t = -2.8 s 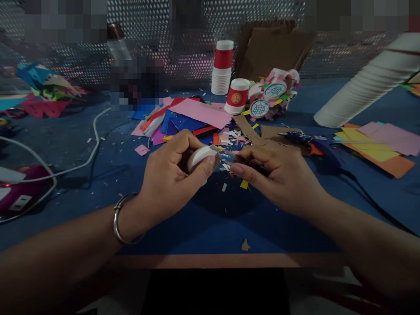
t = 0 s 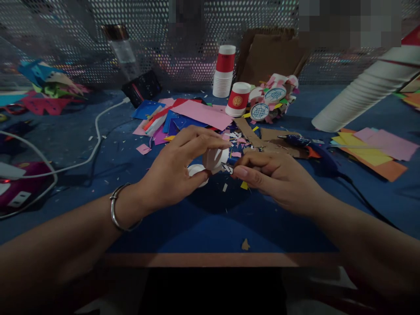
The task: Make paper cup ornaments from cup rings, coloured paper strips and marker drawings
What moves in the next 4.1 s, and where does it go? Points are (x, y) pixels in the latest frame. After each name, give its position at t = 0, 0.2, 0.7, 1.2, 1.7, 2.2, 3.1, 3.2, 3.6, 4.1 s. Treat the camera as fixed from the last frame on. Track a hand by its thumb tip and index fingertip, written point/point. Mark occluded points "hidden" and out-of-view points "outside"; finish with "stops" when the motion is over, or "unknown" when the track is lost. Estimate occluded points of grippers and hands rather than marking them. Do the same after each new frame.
white paper cup base: (216, 159) (216, 159) (210, 164) (217, 184) (219, 171) (219, 174) (223, 179) (222, 178) stops
small metal snips: (236, 169) (236, 169) (244, 159) (250, 163) (251, 154) (242, 166) (245, 170) stops
left hand: (211, 169)/(231, 150) (211, 171)/(233, 151) (223, 162)/(213, 174) (241, 193)/(228, 191) (243, 181)/(231, 174) (234, 177)/(225, 181) (240, 185)/(228, 188) (239, 185)/(229, 186) (243, 191)/(228, 185) (244, 191)/(229, 189)
right hand: (228, 171)/(243, 185) (228, 173)/(241, 185) (232, 166)/(241, 170) (225, 176)/(238, 181) (246, 152)/(250, 174) (230, 172)/(236, 176) (232, 179)/(243, 184) (232, 178)/(243, 184) stops

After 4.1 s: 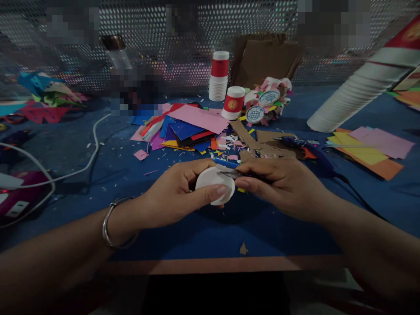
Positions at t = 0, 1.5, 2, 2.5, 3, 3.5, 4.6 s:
white paper cup base: (215, 186) (213, 192) (212, 192) (212, 194) (209, 188) (212, 193) (214, 192)
small metal snips: (238, 174) (233, 175) (232, 176) (233, 177) (242, 168) (245, 165) (237, 182)
left hand: (239, 195)/(224, 193) (236, 210)/(224, 199) (230, 208)/(221, 199) (230, 201)/(223, 202) (227, 194)/(216, 197) (237, 192)/(219, 203) (224, 188)/(224, 196)
right hand: (229, 181)/(236, 188) (228, 183)/(235, 189) (227, 183)/(234, 189) (228, 184)/(238, 192) (229, 171)/(244, 185) (223, 174)/(236, 179) (233, 188)/(236, 190)

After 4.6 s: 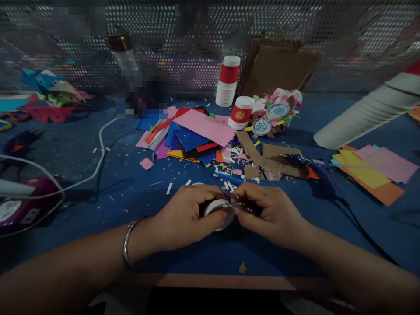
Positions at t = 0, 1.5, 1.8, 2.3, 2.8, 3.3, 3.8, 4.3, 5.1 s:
white paper cup base: (219, 214) (214, 200) (215, 196) (215, 192) (216, 195) (219, 199) (221, 201) (219, 200) (222, 211)
small metal snips: (241, 205) (249, 188) (246, 192) (244, 188) (239, 190) (237, 193) (239, 194) (242, 191) (245, 176)
left hand: (229, 213)/(228, 219) (227, 197)/(221, 188) (226, 194)/(216, 183) (229, 195)/(219, 180) (229, 195)/(215, 194) (232, 201)/(216, 201) (238, 206)/(218, 199) (236, 205)/(219, 198) (219, 191)/(219, 181)
right hand: (237, 211)/(240, 214) (234, 189)/(242, 198) (228, 192)/(236, 199) (232, 188)/(237, 195) (230, 195)/(234, 201) (230, 198)/(236, 204) (232, 196)/(241, 208) (232, 193)/(243, 209) (235, 178)/(247, 189)

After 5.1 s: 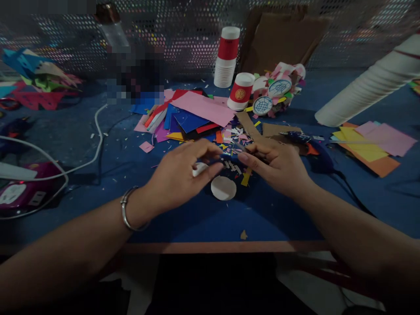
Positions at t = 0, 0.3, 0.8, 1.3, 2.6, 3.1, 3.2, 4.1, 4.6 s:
white paper cup base: (224, 187) (224, 187) (224, 187) (224, 187) (221, 177) (223, 170) (225, 171) stops
white paper cup base: (200, 171) (200, 171) (200, 174) (201, 169) (220, 175) (222, 169) (225, 169) stops
small metal snips: (245, 152) (242, 159) (242, 163) (240, 173) (248, 166) (250, 162) (250, 161) (249, 160) (256, 157)
left hand: (221, 166)/(221, 157) (198, 162)/(193, 160) (206, 167)/(201, 165) (193, 162)/(189, 166) (208, 169)/(206, 172) (212, 163)/(210, 164) (218, 162)/(215, 161) (218, 162)/(224, 158) (233, 169)/(231, 164)
right hand: (236, 154)/(248, 166) (230, 164)/(246, 169) (228, 169)/(245, 173) (231, 179)/(243, 182) (228, 168)/(246, 175) (228, 165)/(247, 177) (229, 166)/(248, 176) (229, 167)/(246, 176) (233, 163)/(246, 169)

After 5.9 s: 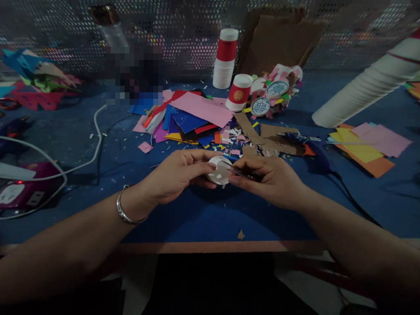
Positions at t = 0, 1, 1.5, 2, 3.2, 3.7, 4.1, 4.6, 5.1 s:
white paper cup base: (220, 171) (225, 170) (214, 157) (216, 159) (212, 159) (217, 163) (219, 165) (216, 186) (218, 198)
white paper cup base: (219, 169) (221, 168) (211, 156) (212, 159) (208, 158) (214, 162) (217, 164) (215, 185) (217, 197)
small metal snips: (244, 172) (244, 173) (237, 169) (237, 173) (236, 170) (237, 169) (239, 170) (243, 175) (243, 185)
left hand: (225, 170)/(228, 158) (231, 184)/(216, 177) (220, 170)/(210, 162) (219, 174)/(212, 163) (206, 172)/(207, 163) (208, 171)/(212, 171) (208, 170)/(215, 175) (229, 186)/(223, 185) (239, 204)/(220, 200)
right hand: (226, 179)/(229, 180) (224, 179)/(229, 180) (225, 174)/(236, 186) (222, 176)/(235, 188) (224, 174)/(237, 187) (228, 171)/(241, 186) (229, 176)/(249, 190) (221, 182)/(234, 184) (227, 192)/(242, 199)

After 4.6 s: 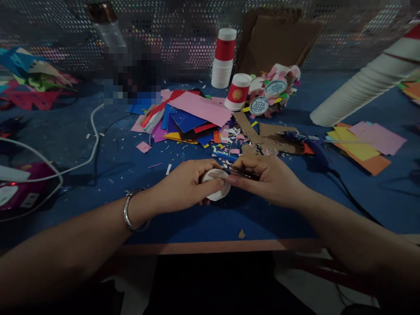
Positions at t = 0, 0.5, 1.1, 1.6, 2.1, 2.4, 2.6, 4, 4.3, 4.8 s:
white paper cup base: (216, 185) (218, 197) (216, 173) (216, 171) (215, 175) (215, 176) (217, 178) (220, 182) (221, 183) (221, 194)
white paper cup base: (215, 184) (218, 196) (215, 172) (215, 172) (215, 176) (214, 177) (216, 179) (220, 183) (220, 183) (221, 194)
small metal snips: (243, 173) (244, 183) (247, 165) (239, 166) (238, 169) (237, 170) (239, 170) (238, 169) (237, 168) (239, 175)
left hand: (230, 185)/(223, 184) (240, 202)/(220, 199) (233, 167)/(220, 172) (231, 168)/(220, 172) (230, 172)/(219, 175) (232, 178)/(222, 176) (235, 182)/(222, 179) (239, 182)/(224, 182) (238, 186)/(224, 184) (248, 200)/(230, 194)
right hand: (221, 181)/(234, 183) (228, 190)/(243, 198) (238, 166)/(241, 178) (230, 173)/(236, 176) (228, 178)/(234, 177) (229, 178)/(232, 176) (229, 180)/(234, 179) (233, 179)/(245, 183) (232, 178)/(245, 182) (234, 182)/(245, 187)

